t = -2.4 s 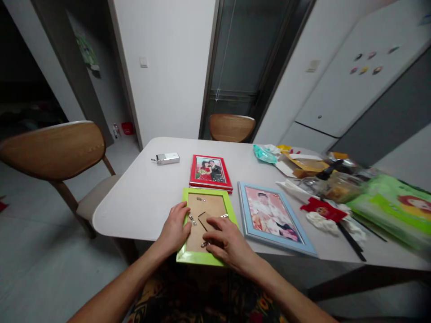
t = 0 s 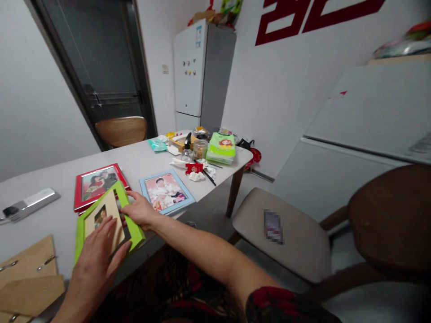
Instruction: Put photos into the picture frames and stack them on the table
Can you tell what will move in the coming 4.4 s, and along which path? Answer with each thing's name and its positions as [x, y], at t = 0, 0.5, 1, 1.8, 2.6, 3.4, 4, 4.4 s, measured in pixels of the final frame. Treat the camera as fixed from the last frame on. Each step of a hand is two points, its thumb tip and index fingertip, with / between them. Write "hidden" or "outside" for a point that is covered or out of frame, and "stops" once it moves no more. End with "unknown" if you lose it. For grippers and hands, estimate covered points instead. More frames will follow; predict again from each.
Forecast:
lime green picture frame: [108, 226] [110, 236] [113, 238] [100, 246] stops
brown backing board with short stand: [26, 283] [26, 283] [26, 283] [26, 283] [26, 283] [24, 299] [37, 275] [115, 237]
photo of woman in pale gown: [104, 224] [78, 250] [56, 271] outside [98, 243] [87, 249] [90, 242] hidden
right hand: [116, 211]/[122, 194] [128, 216]/[133, 204] [130, 219]/[130, 214] [34, 244]/[37, 243] [122, 217]/[114, 217] [85, 245]/[89, 235] [45, 294]/[30, 288] [124, 246]/[115, 242]

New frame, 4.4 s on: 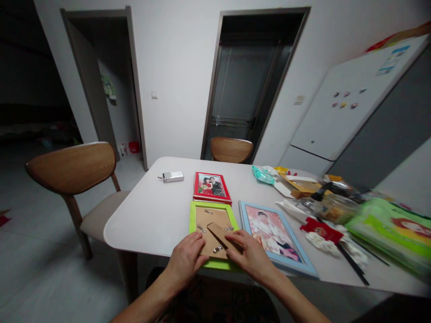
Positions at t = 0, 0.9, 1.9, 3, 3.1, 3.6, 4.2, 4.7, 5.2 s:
lime green picture frame: [215, 233] [215, 232] [214, 231] [213, 231] [213, 231] [214, 234] [220, 216] [270, 223] [274, 232]
brown backing board with short stand: [215, 231] [214, 231] [213, 229] [212, 232] [212, 231] [210, 233] [219, 213] hidden hidden
photo of woman in pale gown: hidden hidden hidden hidden hidden hidden hidden [270, 221] [273, 231]
left hand: [206, 256]/[207, 243] [211, 269]/[209, 249] [206, 269]/[206, 251] [205, 269]/[205, 243] [204, 269]/[205, 243] [209, 274]/[211, 251] [219, 246]/[218, 243] [263, 235]/[252, 223] [255, 259]/[252, 234]
right hand: [231, 249]/[223, 239] [232, 231]/[228, 233] [205, 234]/[200, 232] [206, 206]/[209, 210] [206, 206]/[209, 209] [207, 205]/[208, 207] [235, 229]/[226, 231] [292, 227]/[288, 217] [296, 236]/[295, 230]

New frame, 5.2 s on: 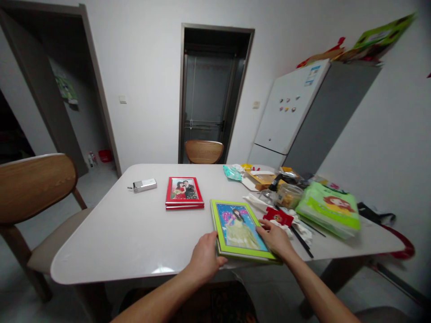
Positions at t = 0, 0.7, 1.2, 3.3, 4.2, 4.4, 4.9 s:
lime green picture frame: [240, 229] [235, 211] [237, 216] [240, 220] stops
photo of woman in pale gown: [240, 227] [234, 209] [236, 214] [240, 218] stops
red picture frame: [184, 190] [183, 190] [183, 191] [184, 275] [170, 252] stops
brown backing board with long stand: hidden hidden hidden [186, 270] [171, 249] stops
left hand: [223, 260]/[220, 235] [187, 214]/[185, 198] [178, 207]/[173, 195] [156, 260]/[161, 241] [152, 247]/[151, 229] stops
right hand: [258, 228]/[258, 223] [242, 216]/[246, 211] [230, 231]/[234, 224] unknown

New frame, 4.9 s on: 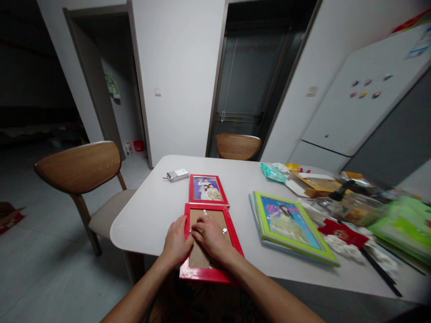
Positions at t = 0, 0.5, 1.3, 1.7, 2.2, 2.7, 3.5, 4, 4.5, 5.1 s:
red picture frame: [210, 240] [210, 240] [211, 239] [212, 238] [216, 244] [216, 244] [216, 244] [228, 242] [226, 236] [223, 240]
brown backing board with long stand: [209, 239] [211, 238] [210, 235] [210, 235] [197, 225] [155, 228] [152, 225] stops
photo of couple with white backing: hidden hidden hidden hidden [227, 221] [209, 233] [214, 237] [225, 237] [205, 212] [190, 234]
left hand: [189, 232]/[187, 216] [189, 234]/[189, 216] [191, 232]/[191, 214] [192, 230]/[191, 213] [186, 216]/[187, 219] [148, 216]/[148, 220] [216, 267]/[213, 243] [225, 268]/[219, 234] [204, 240]/[205, 213] [170, 251]/[169, 233]
right hand: [194, 231]/[193, 231] [207, 214]/[207, 214] [213, 258]/[209, 254] [213, 242]/[210, 232] [206, 231]/[202, 219] [222, 244]/[216, 236] [231, 239]/[228, 231] [241, 230]/[240, 215] [238, 222]/[239, 207] [240, 230]/[239, 219]

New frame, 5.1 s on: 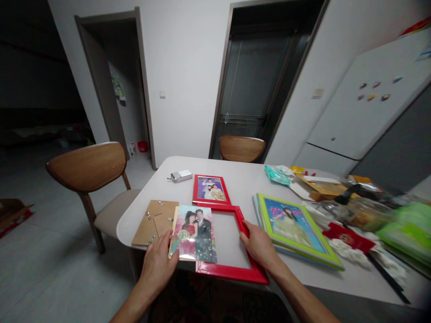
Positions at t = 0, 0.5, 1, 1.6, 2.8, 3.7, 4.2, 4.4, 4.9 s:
brown backing board with long stand: [156, 223] [156, 223] [156, 223] [156, 223] [156, 223] [164, 226] [223, 236] stops
photo of couple with white backing: [194, 233] [195, 233] [192, 214] [231, 231] [222, 235] [224, 237] hidden hidden hidden
left hand: [175, 249]/[173, 231] [190, 266]/[196, 238] [190, 239]/[201, 220] [212, 232]/[208, 217] [222, 264]/[220, 244] [153, 248]/[154, 232] [216, 266]/[216, 244] [216, 264]/[215, 244] [219, 276]/[215, 247]
right hand: [243, 231]/[243, 221] [210, 231]/[208, 230] [207, 211]/[206, 210] [242, 219]/[241, 213] [230, 224]/[233, 220] [173, 241]/[171, 223] [242, 257]/[235, 244] [240, 256]/[233, 242] [237, 245]/[232, 236]

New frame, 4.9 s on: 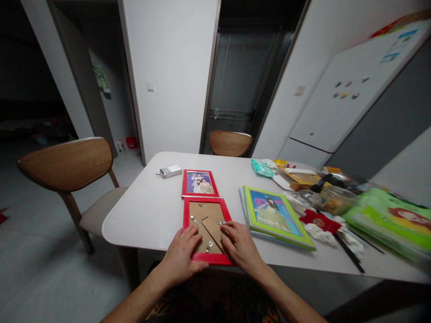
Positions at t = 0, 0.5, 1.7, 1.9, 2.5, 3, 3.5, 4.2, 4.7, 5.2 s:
red picture frame: [207, 229] [210, 229] [209, 231] [209, 231] [208, 231] [206, 230] [207, 228] [213, 214] [271, 203] [285, 209]
brown backing board with long stand: [207, 227] [209, 228] [209, 229] [209, 229] [206, 228] [206, 228] [208, 228] [212, 212] hidden hidden
photo of couple with white backing: hidden hidden hidden hidden hidden hidden hidden hidden [262, 202] [280, 208]
left hand: [205, 266]/[203, 239] [208, 267]/[200, 249] [205, 271]/[199, 253] [204, 272]/[198, 256] [203, 269]/[196, 254] [204, 269]/[197, 254] [203, 269]/[196, 255] [204, 247]/[204, 240] [246, 212]/[231, 190] [263, 228]/[255, 205]
right hand: [223, 235]/[219, 227] [228, 226]/[221, 224] [214, 272]/[206, 256] [215, 272]/[206, 255] [208, 243]/[200, 231] [193, 225]/[193, 227] [202, 203]/[204, 206] [237, 211]/[231, 211] [276, 204]/[270, 195] [294, 208]/[288, 203]

